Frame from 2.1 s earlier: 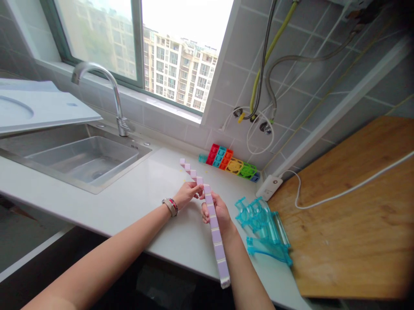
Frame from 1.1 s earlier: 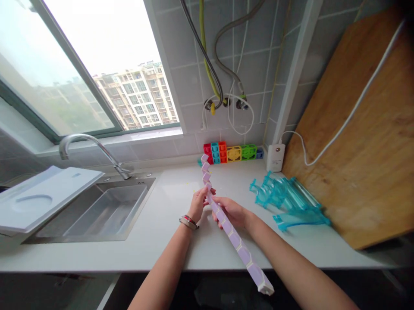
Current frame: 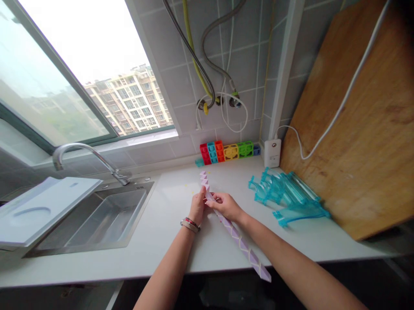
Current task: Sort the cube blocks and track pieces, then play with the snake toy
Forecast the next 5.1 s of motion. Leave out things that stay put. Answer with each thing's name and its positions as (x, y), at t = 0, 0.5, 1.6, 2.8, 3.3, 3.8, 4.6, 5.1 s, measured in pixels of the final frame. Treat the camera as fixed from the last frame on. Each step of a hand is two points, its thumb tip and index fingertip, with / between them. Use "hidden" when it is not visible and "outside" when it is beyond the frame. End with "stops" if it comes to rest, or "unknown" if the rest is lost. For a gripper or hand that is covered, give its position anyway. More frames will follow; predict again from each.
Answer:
purple and white snake puzzle toy: (226, 224) (226, 222) (233, 218) (233, 223) (230, 222) (227, 221) (235, 230) (236, 227)
left hand: (206, 187)/(212, 197) (206, 187)/(217, 191) (200, 186)/(208, 189) (202, 187)/(209, 190) (207, 189)/(212, 192) (209, 188)/(210, 192) (210, 192)/(206, 204) (204, 186)/(215, 191)
right hand: (207, 204)/(211, 206) (208, 200)/(207, 200) (213, 198)/(208, 206) (212, 197)/(207, 210) (210, 197)/(209, 205) (213, 193)/(209, 201) (210, 202)/(212, 213) (214, 196)/(208, 202)

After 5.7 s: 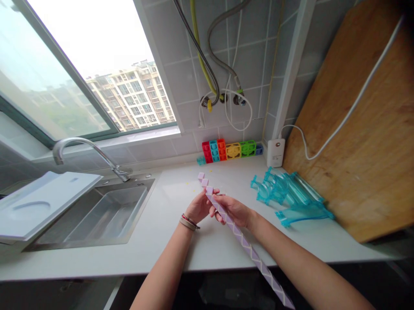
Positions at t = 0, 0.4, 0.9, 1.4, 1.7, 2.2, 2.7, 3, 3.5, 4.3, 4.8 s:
purple and white snake puzzle toy: (235, 229) (234, 228) (238, 227) (241, 228) (241, 236) (244, 236) (243, 234) (239, 235) (240, 235) (242, 239) (242, 238)
left hand: (206, 189)/(220, 192) (212, 189)/(220, 190) (208, 187)/(212, 184) (208, 186)/(214, 189) (206, 184)/(213, 193) (206, 184)/(216, 190) (205, 186)/(209, 187) (209, 187)/(209, 188) (204, 185)/(213, 186) stops

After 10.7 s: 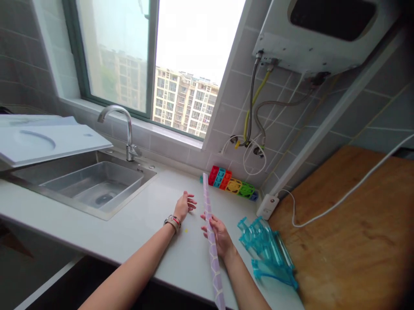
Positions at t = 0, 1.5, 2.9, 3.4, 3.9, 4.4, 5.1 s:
purple and white snake puzzle toy: (211, 237) (156, 197) (154, 202) stops
left hand: (187, 190)/(194, 197) (167, 190)/(164, 186) (221, 257)/(227, 220) (221, 255)/(232, 223) (223, 254)/(230, 220) (215, 226)/(218, 217) (202, 216)/(207, 213)
right hand: (209, 218)/(205, 214) (202, 227)/(195, 219) (213, 217)/(208, 214) (213, 217)/(211, 219) (211, 218)/(211, 226) (229, 211)/(220, 213) (217, 213)/(209, 217)

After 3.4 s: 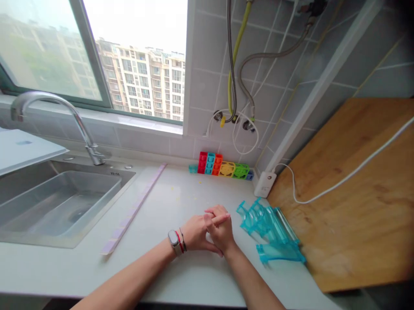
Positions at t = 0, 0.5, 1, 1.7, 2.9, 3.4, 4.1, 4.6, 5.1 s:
small translucent teal ring piece: (193, 169) (193, 169) (193, 169) (193, 169) (193, 169) (192, 170) (191, 176) (179, 188) (178, 189)
left hand: (222, 252)/(229, 214) (224, 252)/(226, 212) (211, 222)/(213, 210) (195, 213)/(200, 208) (203, 210)/(208, 209) (203, 213)/(210, 211) stops
right hand: (206, 214)/(205, 215) (205, 215)/(207, 222) (224, 201)/(215, 205) (210, 207)/(203, 213) (216, 170)/(215, 171) (196, 173)/(195, 170) (194, 176)/(194, 178) (185, 186)/(185, 188) (231, 189)/(230, 190)

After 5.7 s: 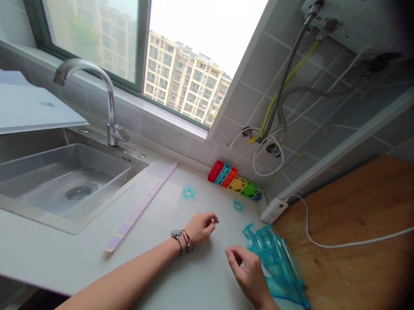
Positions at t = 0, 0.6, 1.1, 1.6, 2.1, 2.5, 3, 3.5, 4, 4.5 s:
purple and white snake puzzle toy: (144, 204) (144, 204) (144, 194) (141, 267) outside outside hidden hidden hidden hidden
left hand: (213, 224)/(218, 225) (183, 210)/(187, 206) (136, 203)/(131, 196) outside outside outside unknown
right hand: (227, 253)/(225, 260) (236, 276)/(232, 276) (235, 272)/(230, 270) (241, 269)/(233, 260) (257, 278)/(248, 283) outside unknown

